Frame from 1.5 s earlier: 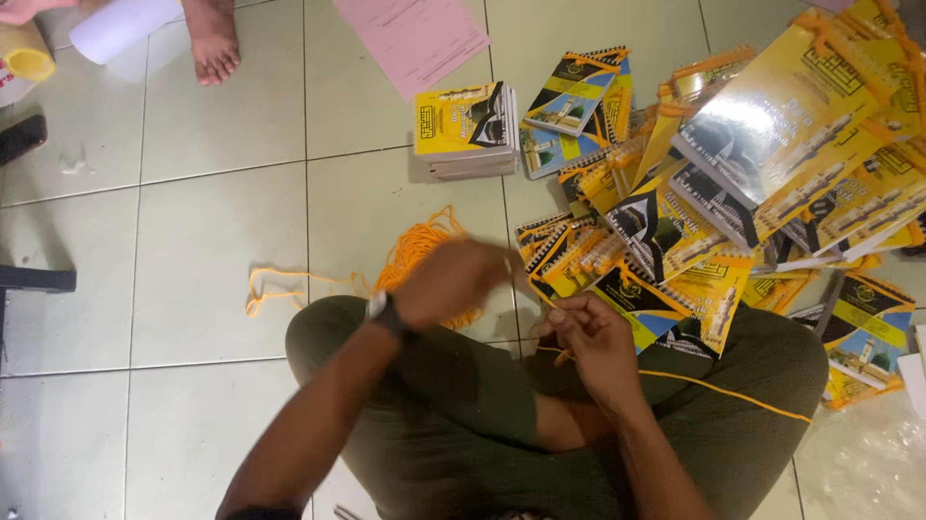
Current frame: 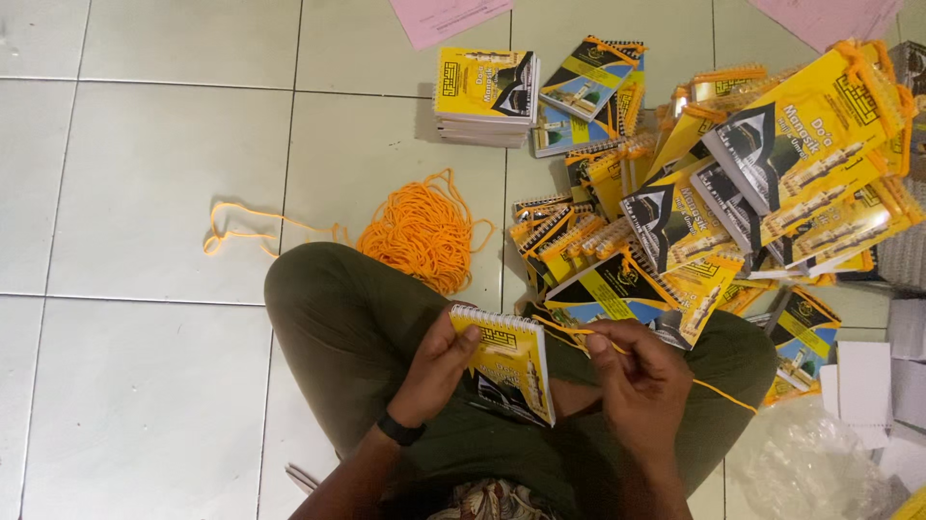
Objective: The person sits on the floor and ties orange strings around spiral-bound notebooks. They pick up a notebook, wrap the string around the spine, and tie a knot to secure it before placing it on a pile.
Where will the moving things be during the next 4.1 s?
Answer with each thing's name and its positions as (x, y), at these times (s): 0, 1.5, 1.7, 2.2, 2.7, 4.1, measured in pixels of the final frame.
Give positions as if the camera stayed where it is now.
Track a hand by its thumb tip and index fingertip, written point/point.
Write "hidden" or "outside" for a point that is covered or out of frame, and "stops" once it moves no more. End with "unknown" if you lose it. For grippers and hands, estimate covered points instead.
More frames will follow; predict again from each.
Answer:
small yellow spiral notebook: (505, 365) (491, 349) (489, 347) (501, 356) (498, 354) (489, 360)
orange string: (608, 344) (597, 372) (604, 375) (599, 372) (577, 348) (566, 357)
left hand: (472, 335)/(454, 303) (468, 331)/(478, 320) (465, 331)/(475, 318) (473, 341)/(487, 326) (476, 345)/(485, 329) (466, 345)/(469, 329)
right hand: (597, 337)/(592, 334) (589, 368)/(591, 384) (603, 372)/(610, 391) (577, 363)/(580, 382) (512, 387)/(549, 306) (521, 382)/(549, 312)

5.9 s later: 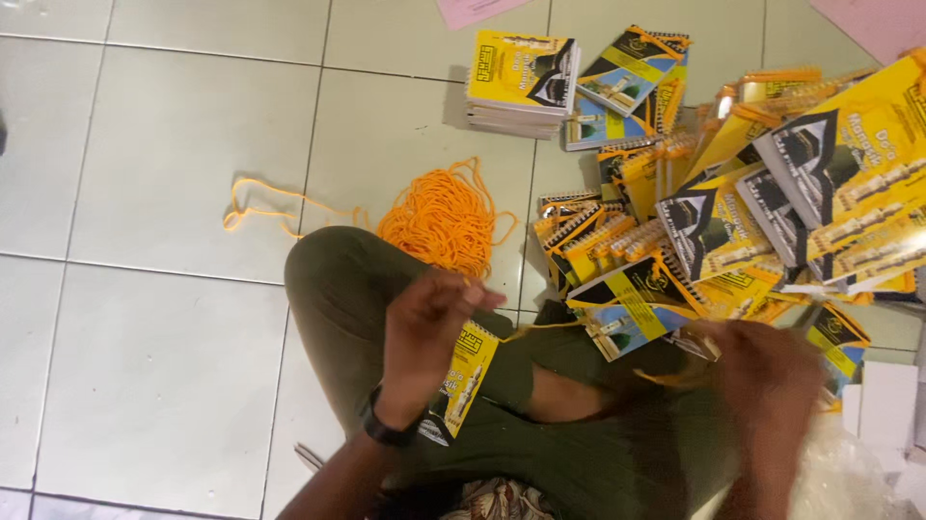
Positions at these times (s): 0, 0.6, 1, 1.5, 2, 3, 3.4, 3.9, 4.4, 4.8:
orange string: (608, 315) (516, 322) (517, 336) (519, 338) (519, 362) (517, 342) (491, 342) (496, 331) stops
left hand: (477, 292)/(476, 295) (512, 329)/(527, 321) (481, 297)/(486, 305) (462, 284)/(463, 285) (522, 376)/(520, 383) (516, 358)/(510, 374) (484, 353)/(494, 349) (492, 332)/(501, 321) (487, 329)/(491, 315) (485, 338)/(493, 325)
right hand: (722, 338)/(727, 334) (530, 338)/(527, 332) (556, 381)/(554, 377) (577, 386)/(579, 388) (525, 375)/(511, 346) (545, 364)/(531, 373) (510, 343)/(503, 345) (501, 320)/(504, 315) (501, 327)/(497, 320) (503, 328)/(492, 332)

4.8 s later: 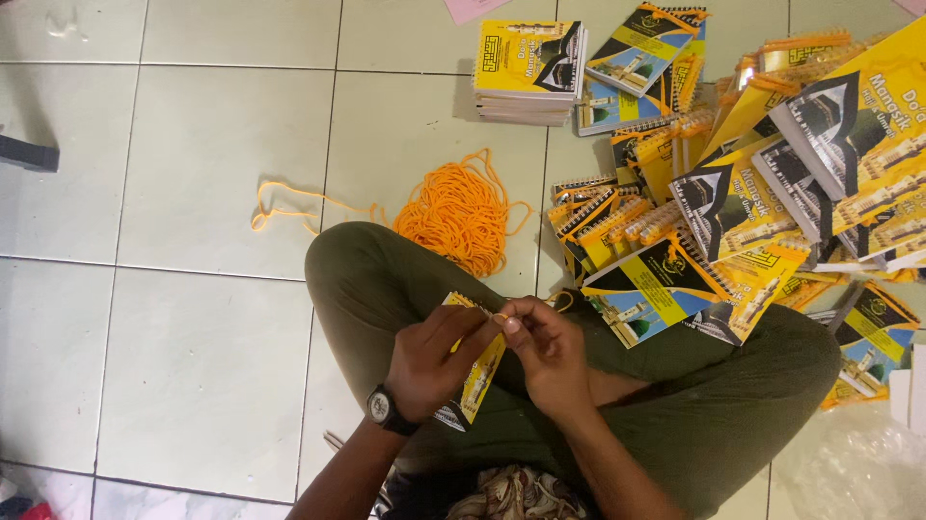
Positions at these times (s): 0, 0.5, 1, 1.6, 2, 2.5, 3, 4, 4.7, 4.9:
small yellow spiral notebook: (470, 367) (470, 367) (470, 367) (470, 367) (470, 367) (467, 360) (430, 314) (461, 334) (484, 416) (485, 392)
orange string: (496, 318) (504, 316) (496, 320) (501, 322) (500, 351) (557, 307) (558, 305) (561, 300) (476, 333) (489, 322)
left hand: (490, 327)/(497, 313) (506, 328)/(501, 313) (500, 322)/(485, 322) (496, 334)/(506, 302) (497, 364)/(497, 348) (467, 320)/(439, 290) (408, 271)/(414, 278) (464, 269)/(460, 297) (500, 340)/(496, 361) (489, 332)/(495, 305)
right hand: (510, 317)/(499, 321) (511, 320)/(505, 316) (503, 319)/(501, 319) (507, 322)/(503, 337) (505, 333)/(514, 359) (629, 330)/(659, 305) unknown

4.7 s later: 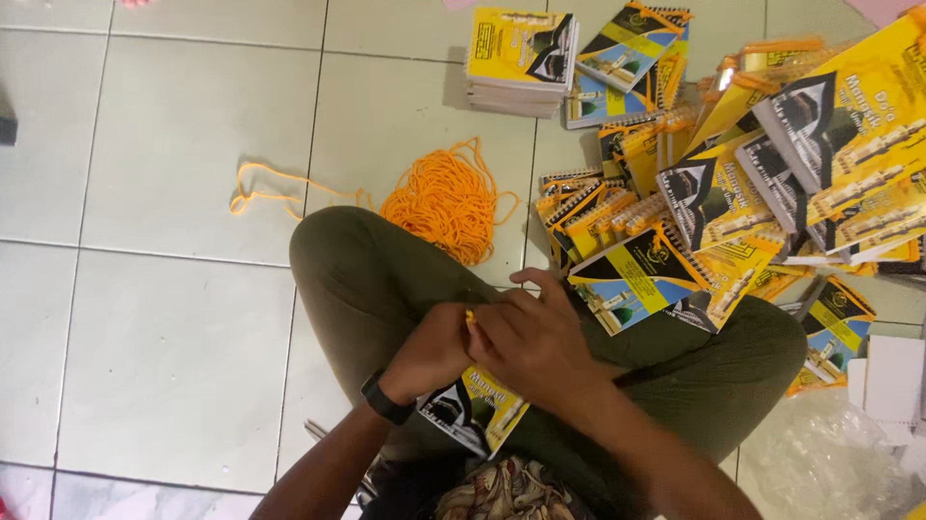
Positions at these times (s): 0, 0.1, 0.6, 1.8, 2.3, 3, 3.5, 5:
small yellow spiral notebook: (480, 397) (483, 371) (443, 339) (435, 336) (441, 338) (454, 338) (448, 337) (455, 349)
orange string: (472, 316) (485, 306) (436, 300) (418, 317) (419, 316) (415, 319) (417, 314) (442, 312)
left hand: (494, 325)/(490, 345) (483, 316)/(489, 290) (433, 300)/(435, 268) (423, 325)/(429, 284) (420, 321)/(426, 285) (408, 343)/(402, 275) (418, 326)/(423, 286) (430, 316)/(439, 305)
right hand: (470, 315)/(477, 313) (484, 316)/(489, 310) (470, 303)/(469, 299) (424, 333)/(426, 337) (430, 320)/(429, 328) (412, 324)/(412, 309) (428, 338)/(415, 330) (453, 311)/(457, 319)

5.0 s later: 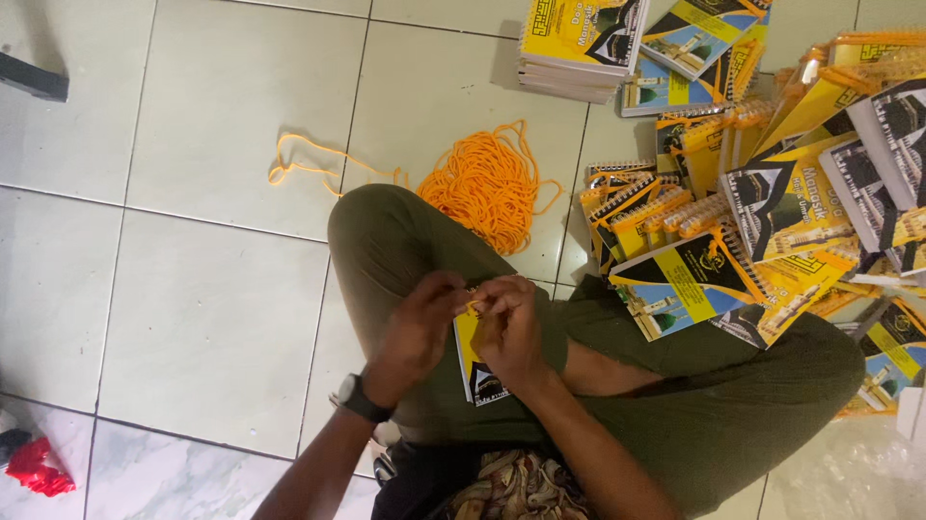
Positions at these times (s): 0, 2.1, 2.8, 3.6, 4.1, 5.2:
small yellow spiral notebook: (489, 344) (761, 42) (823, 9) stops
small yellow spiral notebook: (582, 30) (582, 30) (582, 30) (582, 30) (516, 10) (594, 362)
orange string: (475, 302) (848, 3) hidden hidden hidden hidden
orange string: hidden hidden (438, 51) (707, 342) (617, 298) (660, 327)
left hand: (463, 305)/(472, 295) (493, 212)/(492, 203) outside (515, 31)/(501, 52) (458, 16)/(455, 7) (553, 296)/(568, 311)
right hand: (486, 302)/(490, 310) (726, 134)/(712, 122) (550, 196)/(542, 223) (814, 405)/(808, 400) (784, 281)/(780, 283) (689, 341)/(691, 335)

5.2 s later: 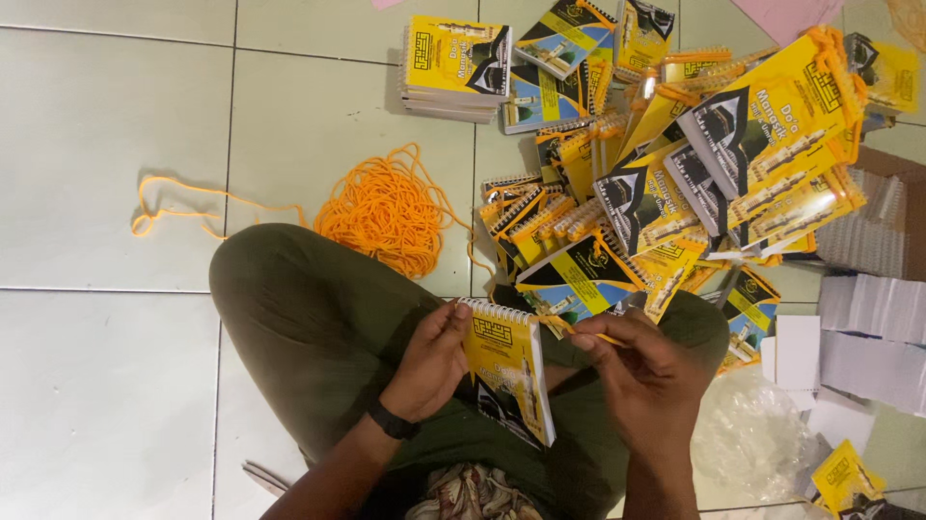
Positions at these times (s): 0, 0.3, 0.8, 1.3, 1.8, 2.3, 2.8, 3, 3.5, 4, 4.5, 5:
small yellow spiral notebook: (506, 370) (499, 362) (494, 357) (492, 355) (489, 354) (485, 350) (485, 353) (483, 355) (480, 351) stops
orange string: (557, 326) (557, 330) (537, 324) (550, 329) (531, 317) (529, 319) (530, 322) (519, 314) (533, 324) (537, 329) (526, 324) (514, 316)
left hand: (462, 312)/(478, 324) (459, 307)/(451, 326) (456, 307)/(472, 318) (455, 305)/(478, 309) (453, 304)/(478, 306) (451, 300)/(475, 299) (456, 306)/(474, 303) (459, 308)/(479, 302) (452, 304)/(469, 300) stops
right hand: (583, 335)/(583, 330) (576, 337)/(571, 335) (558, 332)/(548, 324) (574, 319)/(570, 329) (548, 333)/(541, 324) (548, 336)/(557, 288) (521, 347)/(538, 289) (485, 367)/(536, 276) (563, 355)/(567, 296) (549, 353)/(559, 309) (547, 341)/(547, 299) (507, 365)/(526, 300)

